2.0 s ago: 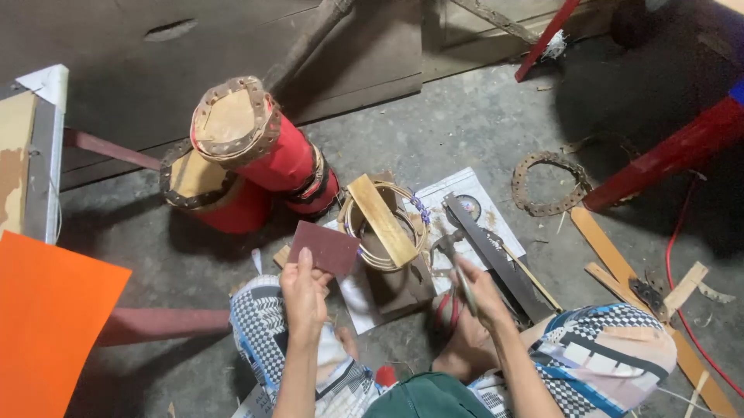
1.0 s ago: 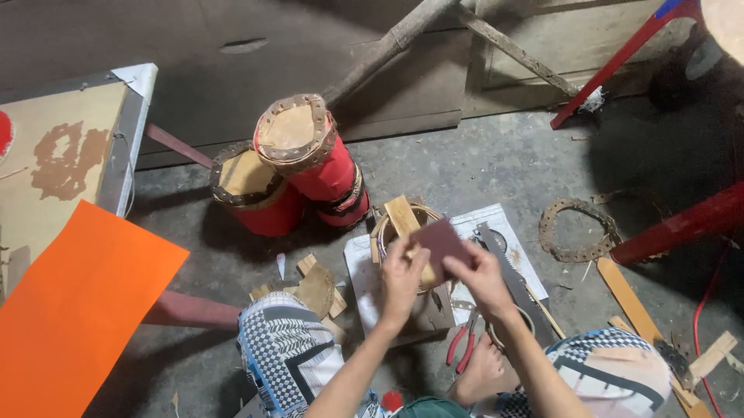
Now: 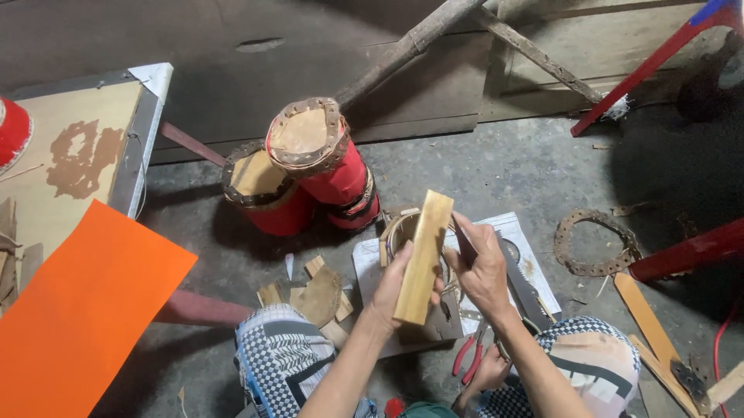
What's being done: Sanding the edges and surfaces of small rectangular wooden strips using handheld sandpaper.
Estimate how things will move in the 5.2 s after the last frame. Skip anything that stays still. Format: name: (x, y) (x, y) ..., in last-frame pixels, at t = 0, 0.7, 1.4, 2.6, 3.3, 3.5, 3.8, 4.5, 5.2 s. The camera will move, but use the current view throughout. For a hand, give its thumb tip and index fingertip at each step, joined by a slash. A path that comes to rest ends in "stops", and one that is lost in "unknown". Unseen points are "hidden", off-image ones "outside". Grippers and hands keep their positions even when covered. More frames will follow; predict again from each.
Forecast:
maroon sandpaper piece: (465, 243) (441, 250) (484, 256) (450, 257) (446, 264) (447, 251) (457, 261) (466, 235) (456, 241)
yellow rectangular wooden strip: (423, 258) (430, 267) (419, 276) (426, 289) (414, 288) (412, 281) (418, 280) (441, 304) (434, 305)
left hand: (409, 239)/(440, 254) (416, 251)/(445, 268) (430, 264)/(437, 261) (444, 275)/(443, 282) (431, 266)/(434, 275) (399, 242)/(434, 288) (411, 255)/(436, 267) (434, 280)/(454, 289) (435, 277)/(447, 249)
right hand: (446, 251)/(456, 217) (455, 249)/(448, 230) (485, 237)/(480, 218) (459, 246)/(465, 228) (441, 282)/(445, 256) (446, 265)/(445, 256) (453, 262)/(457, 265) (472, 235)/(466, 245) (456, 245)/(448, 261)

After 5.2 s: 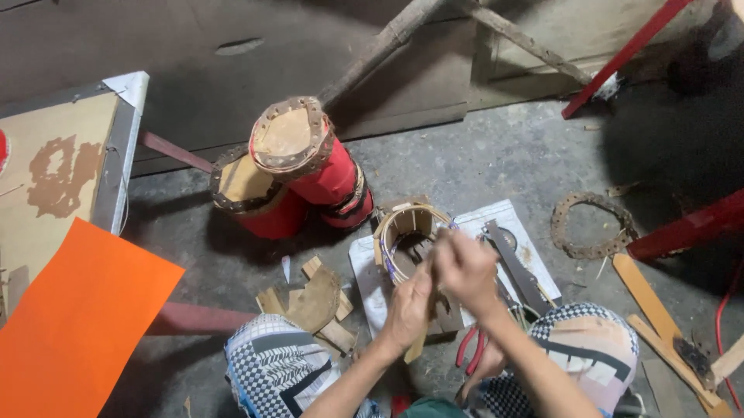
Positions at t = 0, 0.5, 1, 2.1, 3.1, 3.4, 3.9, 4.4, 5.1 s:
maroon sandpaper piece: (445, 236) (438, 242) (443, 235) hidden (421, 250) (421, 248) (422, 245) (423, 242) (449, 215)
left hand: (426, 274)/(437, 244) (425, 272)/(438, 249) (426, 275)/(434, 246) (421, 276)/(439, 292) (416, 271)/(439, 285) (417, 275)/(433, 302) (416, 266)/(441, 299) (417, 274)/(439, 290) (423, 281)/(445, 275)
right hand: (446, 240)/(439, 256) (435, 250)/(431, 262) (443, 242)/(442, 258) (444, 241)/(440, 260) (425, 262)/(428, 277) (430, 249)/(433, 254) (421, 258)/(426, 265) (423, 257)/(429, 264) (455, 224)/(450, 239)

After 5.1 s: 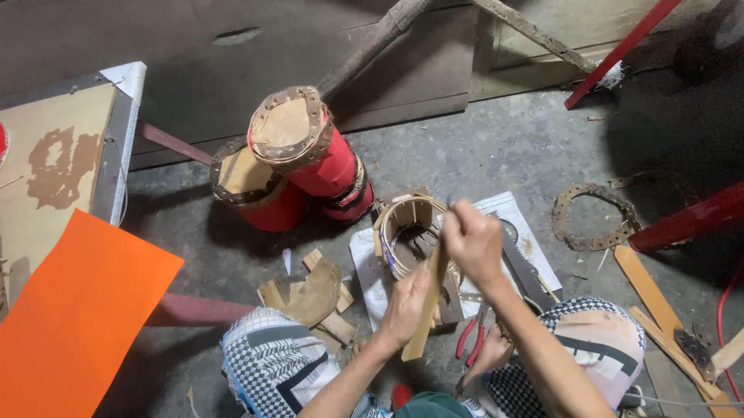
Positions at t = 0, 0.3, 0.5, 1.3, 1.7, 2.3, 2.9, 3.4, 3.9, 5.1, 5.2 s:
maroon sandpaper piece: (450, 207) (485, 188) (485, 202) (459, 236) (472, 227) (487, 220) (449, 229) (469, 220) (478, 220) (424, 267) (422, 267)
yellow rectangular wooden strip: (431, 289) (433, 302) (428, 292) (420, 264) (426, 263) (453, 279) (443, 304) (458, 286) (443, 283) (397, 251) (394, 251)
left hand: (424, 272)/(445, 266) (423, 276)/(448, 284) (411, 265)/(448, 276) (427, 266)/(421, 248) (389, 250)/(390, 237) (437, 303)/(443, 299) (474, 379)/(478, 373) (490, 362)/(490, 361) (448, 292)/(453, 278) (419, 269)/(387, 231) (416, 266)/(386, 226)
right hand: (457, 215)/(451, 230) (480, 198)/(472, 203) (489, 192)/(496, 201) (462, 240)/(459, 242) (479, 235)/(478, 239) (486, 218)/(488, 225) (452, 235)/(450, 224) (471, 225)/(464, 218) (479, 228)/(478, 206) (422, 287)/(421, 247) (420, 302)/(425, 236)

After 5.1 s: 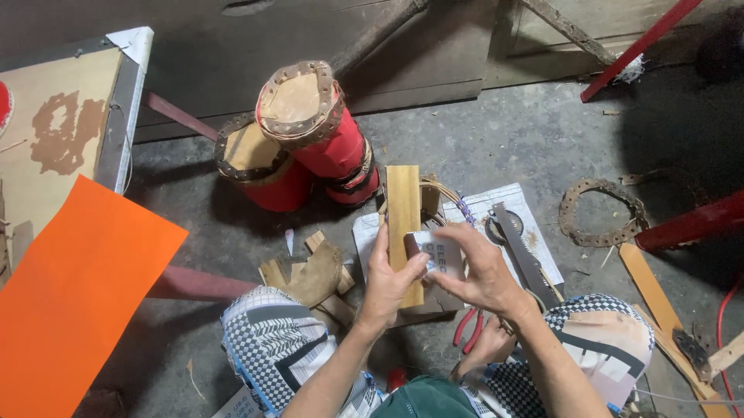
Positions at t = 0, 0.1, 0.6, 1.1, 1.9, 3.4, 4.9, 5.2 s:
maroon sandpaper piece: (431, 253) (430, 253) (435, 253) (429, 255) (450, 261) (433, 236) (436, 235) (424, 250)
yellow rectangular wooden strip: (405, 236) (402, 236) (412, 238) (406, 235) (421, 244) stops
left hand: (426, 255)/(395, 215) (424, 251)/(395, 210) (425, 255)/(406, 219) (409, 254)/(402, 222) (421, 258)/(417, 225) (404, 244)/(434, 255) (409, 242)/(432, 259) (406, 239)/(422, 254)
right hand: (429, 273)/(430, 233) (426, 287)/(435, 221) (419, 284)/(421, 231) (440, 254)/(445, 228) (459, 256)/(463, 256) (439, 247)/(432, 232) (437, 253)/(441, 266) (427, 266)/(435, 280)

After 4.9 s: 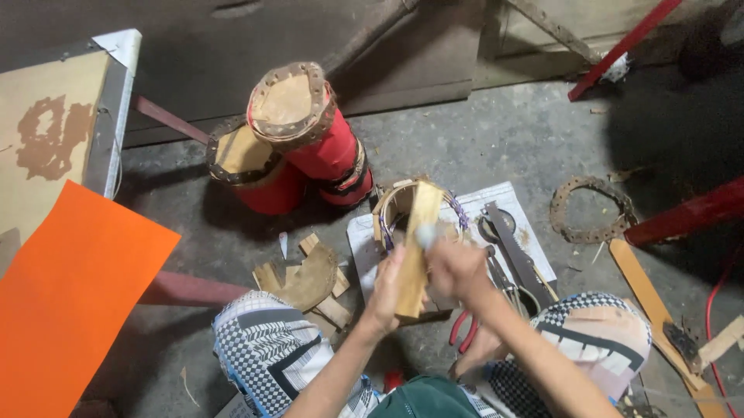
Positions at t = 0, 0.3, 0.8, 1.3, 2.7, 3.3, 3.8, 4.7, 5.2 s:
maroon sandpaper piece: (429, 236) (417, 251) (477, 190) (468, 202) (421, 225) (433, 215) (402, 252) (476, 208) (461, 221)
yellow rectangular wooden strip: (417, 250) (414, 251) (430, 262) (429, 263) (418, 260) (411, 265) (410, 253) (437, 284) (434, 306)
left hand: (401, 243)/(425, 260) (399, 240)/(415, 255) (412, 255)/(435, 269) (415, 252)/(438, 272) (414, 258)/(422, 271) (413, 259)/(417, 272) (401, 264)/(407, 274) (442, 289)/(455, 281) (391, 262)/(398, 245)
right hand: (430, 254)/(435, 266) (420, 267)/(428, 281) (465, 203)/(472, 220) (462, 213)/(466, 226) (429, 242)/(437, 246) (439, 231)/(445, 237) (407, 268)/(414, 277) (485, 202)/(481, 223) (470, 210)/(462, 237)

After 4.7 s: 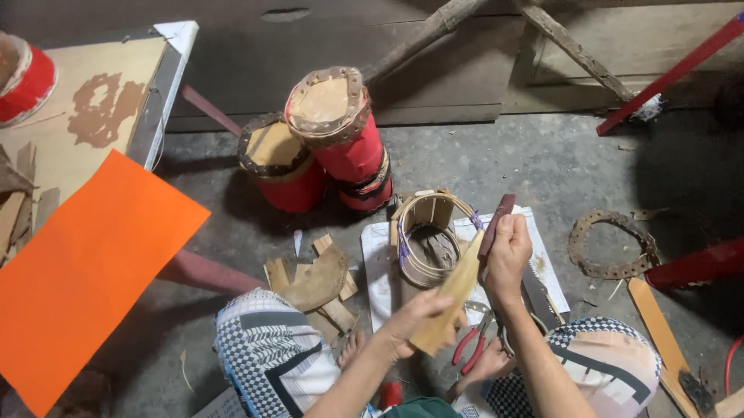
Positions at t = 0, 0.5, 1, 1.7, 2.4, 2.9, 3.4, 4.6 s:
maroon sandpaper piece: (498, 222) (482, 233) (483, 219) (434, 239) (458, 228) (441, 225) (434, 228) (460, 233)
yellow rectangular wooden strip: (451, 294) (446, 315) (386, 268) (387, 226) (429, 244) (419, 244) (420, 242) (445, 245)
left hand: (456, 298)/(469, 293) (407, 265)/(415, 250) (403, 287)/(405, 286) (412, 237)/(400, 232) (415, 241)/(443, 256) (402, 247)/(432, 258) (401, 244)/(434, 261) (432, 243)/(439, 231)
right hand: (508, 216)/(501, 238) (492, 223)/(482, 248) (490, 210)/(478, 213) (447, 293)/(450, 213) (452, 245)/(469, 208) (441, 256)/(437, 223) (449, 249)/(437, 227) (457, 247)/(453, 220)

